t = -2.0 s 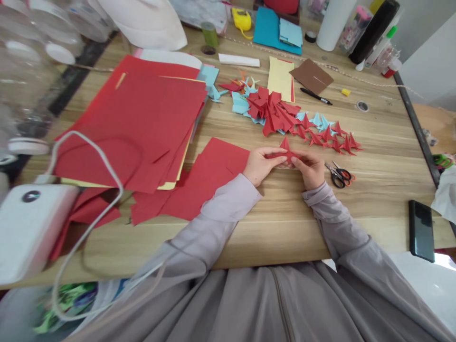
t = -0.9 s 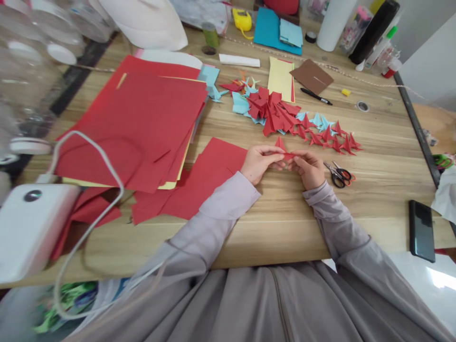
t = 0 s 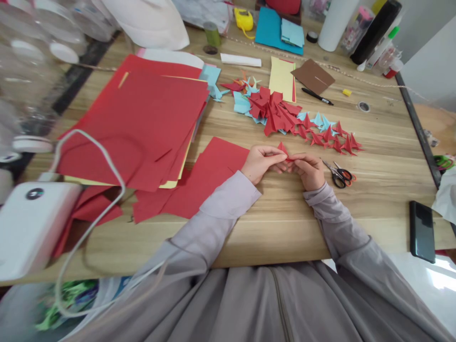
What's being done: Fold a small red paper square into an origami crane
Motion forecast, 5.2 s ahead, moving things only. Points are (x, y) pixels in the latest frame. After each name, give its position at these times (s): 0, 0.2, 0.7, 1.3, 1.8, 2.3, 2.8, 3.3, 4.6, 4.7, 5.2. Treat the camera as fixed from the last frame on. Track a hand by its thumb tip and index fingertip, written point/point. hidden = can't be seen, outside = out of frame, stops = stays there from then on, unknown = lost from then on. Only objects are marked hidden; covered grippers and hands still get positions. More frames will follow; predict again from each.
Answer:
right hand: (294, 160)/(290, 158) (292, 159)/(290, 156) (292, 158)/(293, 160) (294, 156)/(291, 164) (298, 153)/(293, 165) (297, 153)/(298, 159) (307, 147)/(300, 160) (297, 153)/(297, 158) (287, 161)/(288, 163) stops

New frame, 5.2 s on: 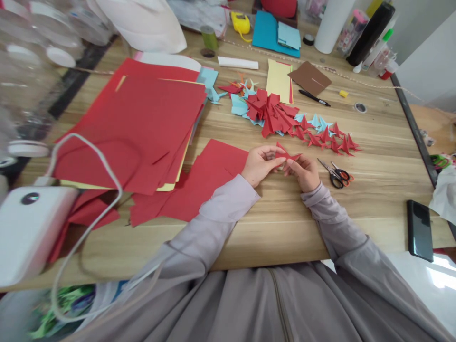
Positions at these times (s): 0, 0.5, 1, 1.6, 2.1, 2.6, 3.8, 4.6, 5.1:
left hand: (288, 160)/(285, 153) (289, 162)/(285, 156) (289, 162)/(286, 155) (290, 163)/(285, 154) (289, 160)/(285, 154) (288, 158)/(285, 154) (283, 149)/(283, 143) (281, 146)/(282, 152) (290, 163)/(286, 154)
right hand: (287, 159)/(287, 164) (287, 160)/(288, 164) (294, 153)/(291, 165) (295, 152)/(292, 166) (298, 150)/(298, 165) (288, 157)/(291, 166) (287, 159)/(288, 163) (288, 159)/(285, 156) (292, 156)/(290, 154)

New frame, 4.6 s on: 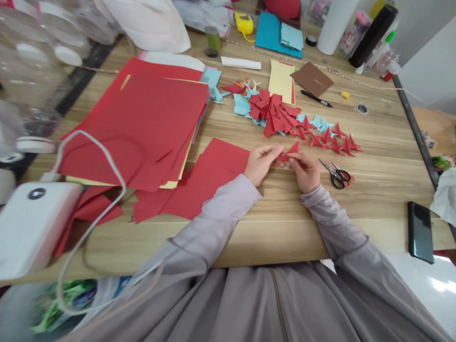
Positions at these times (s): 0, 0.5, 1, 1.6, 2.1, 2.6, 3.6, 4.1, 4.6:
left hand: (283, 146)/(284, 152) (292, 163)/(288, 154) (292, 163)/(290, 154) (288, 151)/(287, 150) (287, 154)/(285, 151) (288, 154)/(286, 153) (285, 160)/(290, 161) stops

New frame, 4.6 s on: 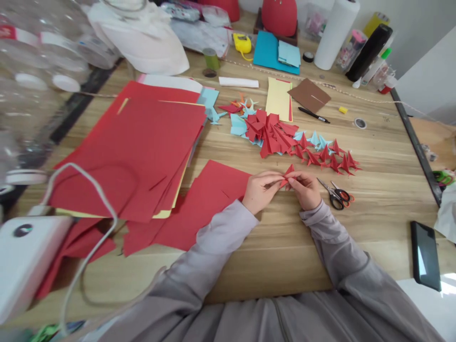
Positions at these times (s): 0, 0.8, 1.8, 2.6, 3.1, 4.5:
left hand: (283, 180)/(287, 181) (279, 185)/(286, 185) (281, 184)/(285, 183) (281, 183)/(283, 185) (282, 182)/(274, 177) (282, 182)/(279, 178)

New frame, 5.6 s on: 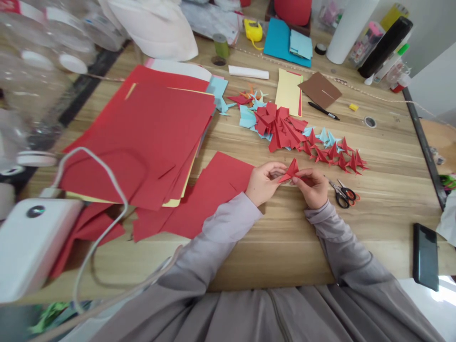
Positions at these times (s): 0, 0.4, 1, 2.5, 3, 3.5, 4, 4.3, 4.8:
small red origami paper: (290, 172) (291, 172) (295, 177) (299, 174) (295, 173) (294, 173) (293, 174) (295, 169) (297, 171)

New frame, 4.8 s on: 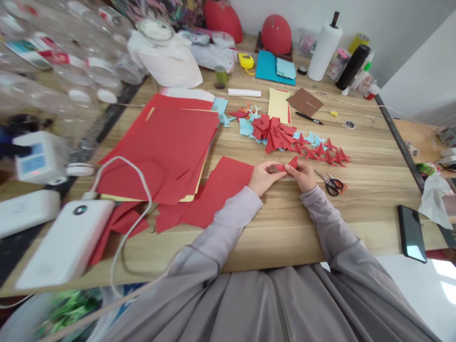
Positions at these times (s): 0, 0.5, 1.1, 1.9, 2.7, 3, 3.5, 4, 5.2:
left hand: (289, 174)/(284, 166) (285, 174)/(280, 168) (285, 174)/(281, 168) (281, 168)/(278, 164) (280, 166)/(278, 162) (278, 165)/(278, 161) (281, 169)/(279, 162) (281, 170)/(280, 160) (281, 166)/(280, 161)
right hand: (284, 165)/(286, 171) (281, 163)/(282, 173) (280, 163)/(281, 173) (276, 171)/(280, 174) (276, 169)/(279, 175) (277, 170)/(280, 175) (280, 164)/(282, 171) (281, 164)/(283, 173) (281, 168)/(282, 164)

